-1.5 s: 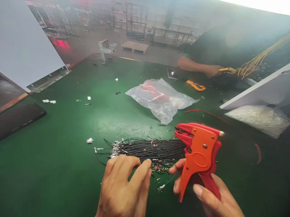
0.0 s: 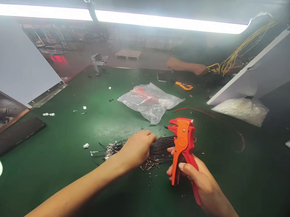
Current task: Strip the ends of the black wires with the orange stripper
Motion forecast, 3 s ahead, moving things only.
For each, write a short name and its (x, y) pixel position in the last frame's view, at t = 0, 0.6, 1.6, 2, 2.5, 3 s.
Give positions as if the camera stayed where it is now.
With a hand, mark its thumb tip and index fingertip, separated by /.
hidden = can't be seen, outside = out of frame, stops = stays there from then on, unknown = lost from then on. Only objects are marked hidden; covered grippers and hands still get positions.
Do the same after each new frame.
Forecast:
orange and red wire stripper: (183, 143) (181, 143) (171, 149) (175, 149) (177, 149) (178, 152)
black wire with metal terminal: hidden hidden (155, 153) (151, 156) (155, 162) (152, 157)
left hand: (146, 143)/(152, 146) (148, 150)/(153, 153) (156, 149)/(155, 157) (152, 151)/(149, 158) (157, 160)/(154, 166) (145, 156)/(149, 163)
right hand: (179, 157)/(171, 152) (178, 157)/(171, 153) (174, 176)/(155, 163) (177, 174)/(153, 159) (179, 175)/(158, 159) (178, 181)/(156, 158)

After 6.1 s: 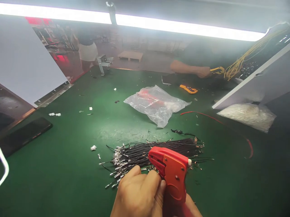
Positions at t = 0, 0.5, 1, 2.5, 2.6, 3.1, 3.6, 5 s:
orange and red wire stripper: (174, 181) (180, 173) (188, 163) (217, 145) (216, 146) (183, 156) (196, 152) hidden
black wire with metal terminal: (160, 176) (158, 168) (156, 161) hidden hidden hidden hidden hidden
black wire with metal terminal: hidden hidden hidden hidden hidden hidden (167, 175) (154, 164)

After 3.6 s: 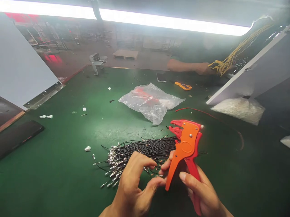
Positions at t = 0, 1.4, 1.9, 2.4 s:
orange and red wire stripper: (187, 148) hidden (170, 170) (171, 171)
black wire with metal terminal: (159, 171) (144, 161) (140, 152) (137, 145)
left hand: (160, 178)/(157, 168) (129, 167)/(135, 163) unknown

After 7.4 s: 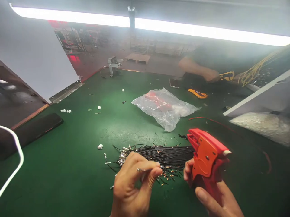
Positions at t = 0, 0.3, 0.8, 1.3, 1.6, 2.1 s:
orange and red wire stripper: hidden (207, 165) (207, 167) (201, 168) (198, 162) (183, 160)
black wire with metal terminal: (154, 168) (173, 179) (173, 181) (168, 176) (166, 169) (165, 184)
left hand: (155, 171)/(160, 171) (165, 183)/(172, 179) (164, 181)/(171, 182) (158, 175)/(166, 182) (159, 173)/(166, 173) (163, 180)/(172, 176)

